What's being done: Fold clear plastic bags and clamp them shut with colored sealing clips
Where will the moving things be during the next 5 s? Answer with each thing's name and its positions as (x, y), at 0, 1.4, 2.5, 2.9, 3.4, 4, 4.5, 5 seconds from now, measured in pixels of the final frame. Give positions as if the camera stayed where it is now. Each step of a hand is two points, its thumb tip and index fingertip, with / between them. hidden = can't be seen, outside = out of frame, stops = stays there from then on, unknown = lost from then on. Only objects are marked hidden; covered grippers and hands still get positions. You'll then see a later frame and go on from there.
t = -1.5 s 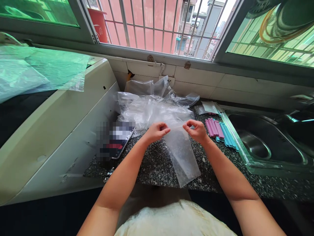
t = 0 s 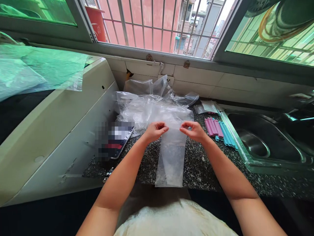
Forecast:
clear plastic bag: (171, 154) (169, 147) (169, 144) (166, 145) (167, 148) (167, 147) (167, 148) (166, 151)
teal sealing clip: hidden hidden hidden hidden hidden (225, 133) (230, 135) (182, 124)
left hand: (170, 128)/(165, 131) (172, 131)/(169, 133) (171, 129)/(173, 120) (171, 129)/(168, 132) (172, 130)/(170, 133) (172, 130)/(170, 132) (172, 129)/(172, 132) (171, 129)/(173, 129)
right hand: (179, 129)/(181, 130) (183, 123)/(184, 126) (183, 122)/(183, 124) (181, 124)/(181, 125) (232, 133)/(232, 134) (227, 134)/(230, 136) (233, 133)/(234, 134) (186, 127)/(185, 126)

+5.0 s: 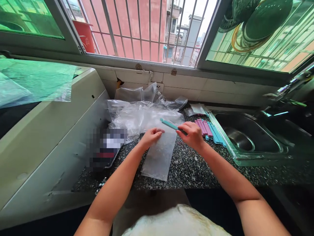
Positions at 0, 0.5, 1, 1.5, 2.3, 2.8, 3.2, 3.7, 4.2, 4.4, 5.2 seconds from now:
clear plastic bag: (160, 154) (159, 158) (159, 161) stops
teal sealing clip: (173, 127) (167, 133) (168, 134) stops
left hand: (163, 133)/(165, 132) (163, 137)/(161, 138) (165, 129)/(163, 139) (162, 127)/(163, 140) (162, 125)/(164, 140) (162, 126)/(164, 140) (162, 126)/(163, 140) (165, 131)/(163, 139) (167, 138)/(164, 140) stops
right hand: (177, 130)/(177, 129) (171, 135)/(171, 134) (172, 137)/(172, 137) stops

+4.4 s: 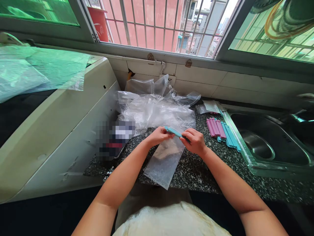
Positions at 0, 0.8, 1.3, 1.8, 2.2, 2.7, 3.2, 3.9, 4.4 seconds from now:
clear plastic bag: (164, 161) (164, 160) (163, 157) (162, 152) (163, 148) stops
teal sealing clip: (176, 132) (176, 133) (175, 132) (176, 129) (183, 129) (186, 127) (186, 125) (187, 128) (187, 128)
left hand: (175, 136)/(173, 138) (175, 135)/(171, 137) (173, 133)/(170, 135) (170, 127)/(167, 130) (166, 124)/(163, 127) (164, 121)/(161, 124) (162, 120)/(161, 121) (163, 121)/(161, 122) (164, 121)/(163, 123)
right hand: (180, 137)/(181, 137) (181, 137)/(181, 137) (182, 137)/(182, 136) (187, 134)/(186, 132) (191, 131)/(191, 130) (197, 128)/(197, 127) (200, 126)/(198, 125) (188, 131)/(191, 126) (187, 131)/(188, 128)

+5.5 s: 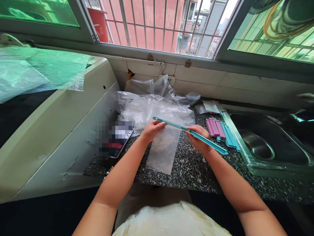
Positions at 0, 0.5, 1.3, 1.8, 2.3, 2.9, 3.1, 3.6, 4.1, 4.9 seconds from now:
teal sealing clip: (187, 129) (196, 123) (187, 130) (186, 130) (187, 130) (187, 130) (186, 129) (171, 126) stops
right hand: (187, 131)/(186, 130) (194, 125)/(195, 124) (186, 132)/(186, 131) (185, 133)/(186, 132) (187, 132)/(187, 131) (187, 131)/(187, 130) (187, 131)/(187, 130) (190, 131)/(189, 132) (188, 132)/(187, 129) (187, 131)/(188, 127)

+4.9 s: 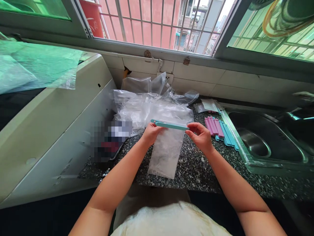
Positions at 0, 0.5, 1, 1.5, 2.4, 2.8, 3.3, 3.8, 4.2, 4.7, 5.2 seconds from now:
clear plastic bag: (167, 149) (168, 150) (168, 150) (168, 147) (164, 149) (161, 158) (161, 158) (160, 158) (160, 158) (161, 157) (167, 146)
teal sealing clip: (171, 125) (171, 126) (171, 126) (172, 124) (171, 125) (174, 133) (173, 132) (172, 133) (172, 132) (173, 132) (179, 126)
left hand: (168, 126)/(165, 127) (170, 127)/(166, 129) (171, 127)/(167, 129) (169, 128)/(166, 128) (167, 121)/(164, 125) (173, 132)/(171, 133) (173, 131)/(170, 132) (172, 130)/(168, 133) (172, 130)/(168, 134) (172, 129)/(167, 133) (173, 135)/(167, 138)
right hand: (185, 131)/(187, 126) (185, 130)/(186, 127) (185, 129)/(187, 130) (185, 128)/(188, 127) (182, 130)/(184, 129) (178, 139)/(179, 137) (178, 138)/(181, 141) (177, 138)/(180, 141) (177, 138)/(182, 142) (177, 137)/(181, 140) (183, 132)/(188, 136)

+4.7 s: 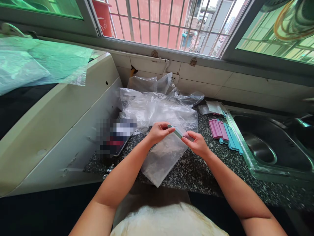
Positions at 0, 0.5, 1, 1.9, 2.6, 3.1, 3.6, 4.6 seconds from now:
clear plastic bag: (164, 156) (171, 146) (171, 146) (178, 139) (178, 140) (185, 131) (185, 131) (192, 122)
teal sealing clip: (177, 132) (184, 127) (184, 127) (192, 122) (192, 121) (201, 117) (202, 116) (213, 115)
left hand: (177, 129)/(171, 133) (177, 135)/(171, 138) (177, 135)/(170, 137) (177, 137)/(172, 140) (176, 137)/(172, 140) (172, 132)/(170, 136) (173, 131)/(170, 135) (176, 133)/(171, 136)
right hand: (181, 138)/(185, 141) (188, 132)/(192, 137) (190, 132)/(193, 136) (196, 128)/(197, 131) (196, 128)/(198, 130) (204, 123)/(204, 125) (205, 122)/(206, 125) (214, 118)/(212, 120)

